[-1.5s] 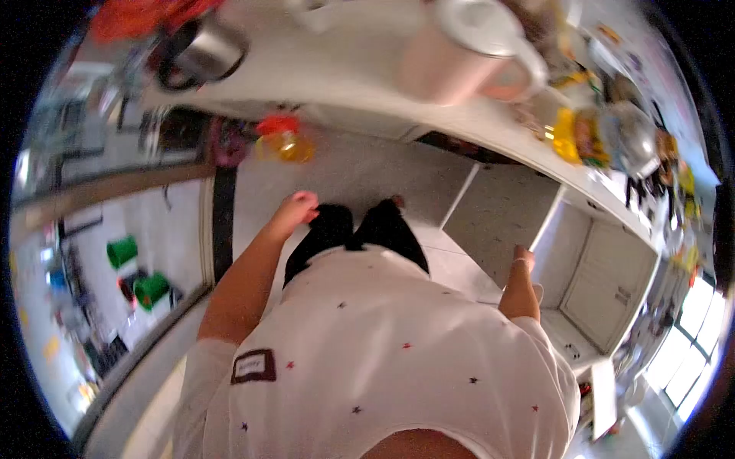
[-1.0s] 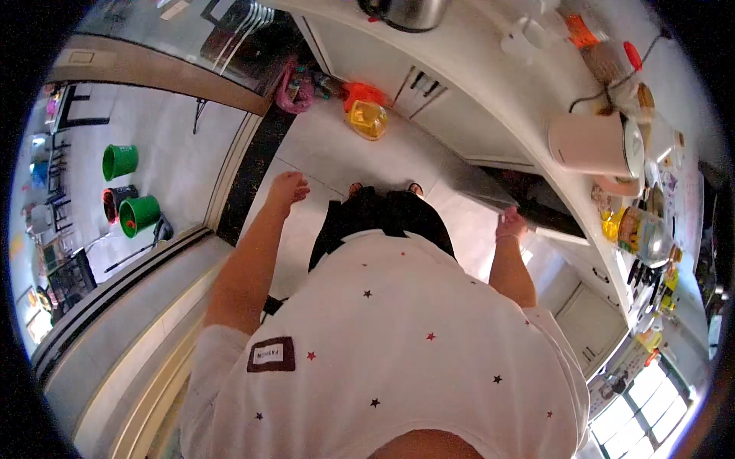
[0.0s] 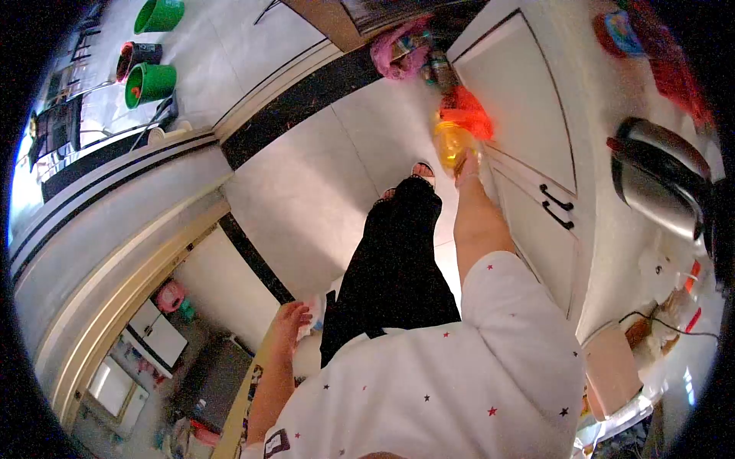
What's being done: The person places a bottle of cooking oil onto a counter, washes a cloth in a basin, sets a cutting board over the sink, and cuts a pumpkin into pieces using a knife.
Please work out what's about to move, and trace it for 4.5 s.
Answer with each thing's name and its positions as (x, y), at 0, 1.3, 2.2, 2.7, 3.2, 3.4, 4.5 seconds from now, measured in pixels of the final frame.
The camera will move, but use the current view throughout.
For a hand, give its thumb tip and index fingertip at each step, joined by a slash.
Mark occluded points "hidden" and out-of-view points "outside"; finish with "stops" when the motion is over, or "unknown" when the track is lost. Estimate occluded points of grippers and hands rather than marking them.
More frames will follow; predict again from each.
oil bottle with red label: (456, 143) outside (642, 383) (647, 371) (643, 376) stops
oil bottle with pale blue label: (585, 410) (585, 410) (585, 410) (585, 410) (587, 410) (590, 408) (616, 390)
left hand: (301, 306)/(303, 304) outside (604, 442)/(608, 435) (586, 441)/(589, 435) (583, 429)/(588, 413) (586, 424)/(593, 409) (602, 412)/(602, 409)

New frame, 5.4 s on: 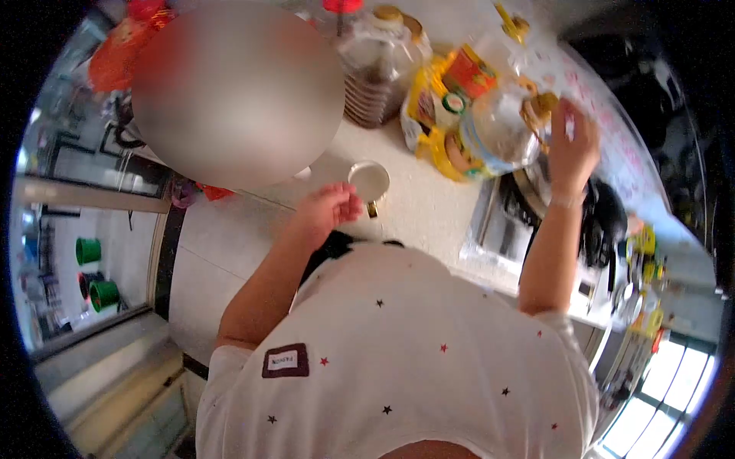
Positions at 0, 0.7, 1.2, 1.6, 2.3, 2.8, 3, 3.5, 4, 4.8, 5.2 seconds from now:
blue-grey cloth: hidden (269, 456) (269, 456) (269, 456) (272, 455) (278, 436) (279, 443) (270, 447) (272, 452) hidden hidden
left hand: (344, 193)/(352, 192) (238, 276)/(240, 271) (167, 325)/(168, 320) (168, 361)/(167, 358) outside (280, 458)/outside outside outside outside (448, 425)/(447, 423) (522, 400)/(520, 400)
right hand: (558, 107)/(565, 100) (327, 245)/(324, 237) (148, 329)/(146, 327) unknown

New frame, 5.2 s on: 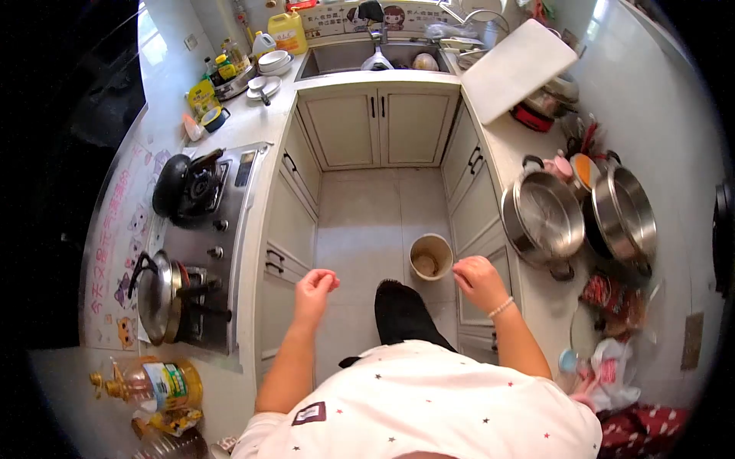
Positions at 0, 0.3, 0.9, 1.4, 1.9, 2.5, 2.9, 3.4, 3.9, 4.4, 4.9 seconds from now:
white cutting board: (518, 71) (518, 71) (518, 71) (531, 85) (529, 88) (455, 17) (385, 38) (365, 75) stops
hollow orange pumpkin: (425, 63) (425, 63) (425, 63) (425, 63) (425, 63) (425, 63) (425, 63) (425, 63) (420, 64) (421, 70) (403, 24)
left hand: (328, 275)/(333, 275) (310, 162)/(315, 162) (340, 57)/(342, 58) (454, 38)/(455, 39) (498, 53)/(494, 58) outside/(404, 2) (356, 8)/(354, 9) (366, 51)/(365, 47) (379, 64)/(383, 56) (378, 64)/(383, 54) (381, 41)/(380, 43)
right hand: (458, 276)/(457, 271) (428, 129)/(428, 126) (472, 45)/(473, 39) (556, 56)/(560, 65) (558, 56)/(564, 68) outside (415, 30)/(412, 34) (399, 54)/(399, 60) (419, 51)/(419, 51) (411, 58)/(418, 58) (396, 23)/(399, 19)

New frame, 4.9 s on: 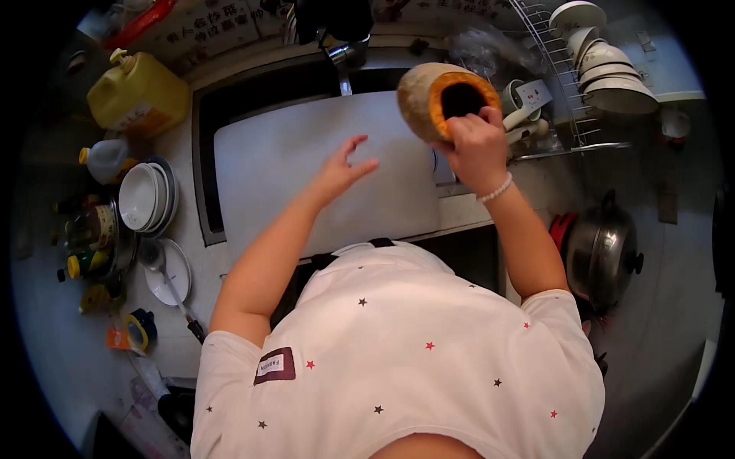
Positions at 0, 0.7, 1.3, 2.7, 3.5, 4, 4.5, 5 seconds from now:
hollow orange pumpkin: (446, 103) (305, 178) (307, 170) (321, 172) (345, 168) (336, 172) (301, 171) (277, 165)
patterned cleaver with white handle: (529, 99) (529, 99) (529, 99) (529, 99) (531, 99) (528, 95) (394, 121) (298, 146)
left hand: (377, 173)/(365, 138) (268, 171)/(303, 155) (262, 164)/(301, 147) (284, 180)/(273, 168) (339, 155)/(322, 133) (324, 166)/(309, 142) (261, 168)/(260, 150) (263, 171)/(233, 162)
right hand: (438, 143)/(453, 133) (319, 253)/(309, 218) (313, 228)/(343, 116) (367, 182)/(361, 129) (508, 107)/(514, 117) (527, 93)/(524, 97) (422, 199)/(419, 177) (361, 210)/(362, 196)

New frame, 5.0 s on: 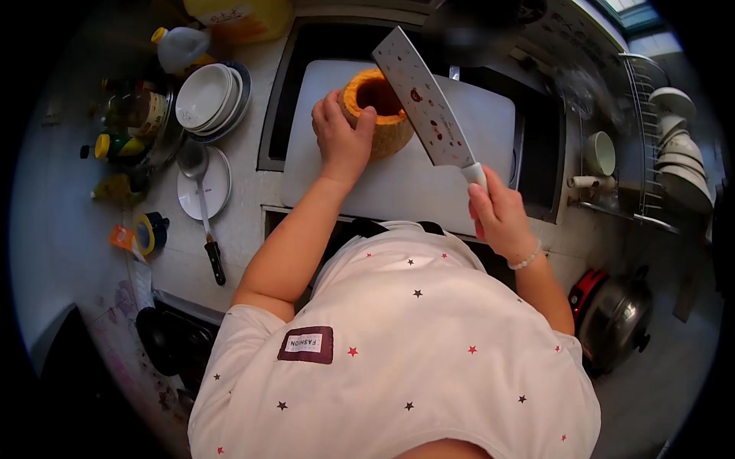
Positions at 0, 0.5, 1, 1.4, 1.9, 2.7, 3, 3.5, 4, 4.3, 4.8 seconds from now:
hollow orange pumpkin: (377, 115) (379, 118) (373, 128) (369, 132) (321, 163) (316, 169) (314, 170) (317, 171) (340, 161) stops
patterned cleaver with white handle: (426, 103) (375, 98) (367, 120) (359, 128) (377, 132) (495, 134) (497, 147) (510, 155) (497, 151) (496, 151) (486, 152)
left hand: (372, 112)/(340, 91) (378, 132)/(349, 103) (357, 133)/(332, 106) (349, 153)/(329, 121) (302, 182)/(302, 148) (277, 168)/(275, 151) (302, 147)/(297, 127) (310, 151)/(309, 141) (315, 152)/(315, 155) stops
right hand: (469, 190)/(468, 177) (426, 165)/(438, 170) (397, 179)/(408, 174) (395, 179)/(404, 175) (408, 176)/(410, 184) (496, 194)/(495, 192) (501, 206)/(504, 203) (506, 206)/(515, 202) (499, 198)/(508, 192) stops

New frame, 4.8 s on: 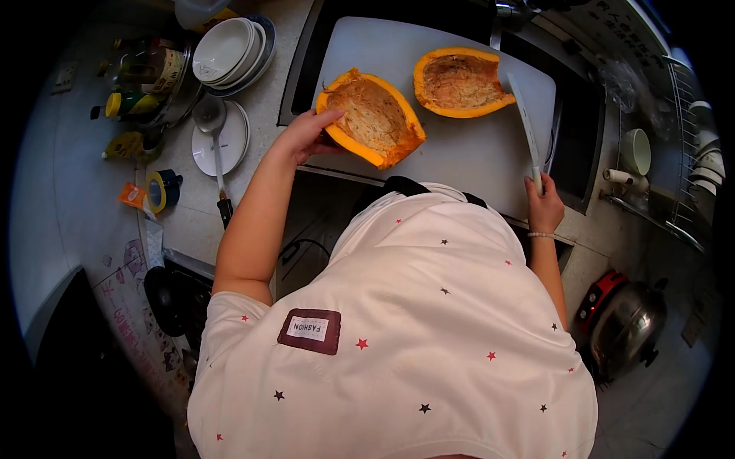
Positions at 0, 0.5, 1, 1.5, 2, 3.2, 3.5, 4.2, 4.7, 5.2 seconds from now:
hollow orange pumpkin: (370, 118) (370, 118) (370, 118) (369, 120) (366, 122) (397, 97) (427, 85) (451, 99) (440, 99) (439, 99)
orange pumpkin half: (461, 83) (461, 83) (461, 83) (461, 83) (461, 83) (529, 155) (529, 161) (518, 160) stops
patterned cleaver with white handle: (525, 126) (525, 127) (524, 126) (540, 124) (543, 120) (550, 112) (550, 112) (550, 112) (583, 135) (579, 108)
right hand: (529, 179)/(540, 174) (529, 179)/(540, 174) (528, 179)/(540, 175) (542, 181)/(557, 177) (531, 162)/(544, 153) (539, 188)/(538, 178) (539, 194)/(537, 184) (548, 206)/(561, 186) (567, 197)/(579, 192) (556, 157)/(540, 162)

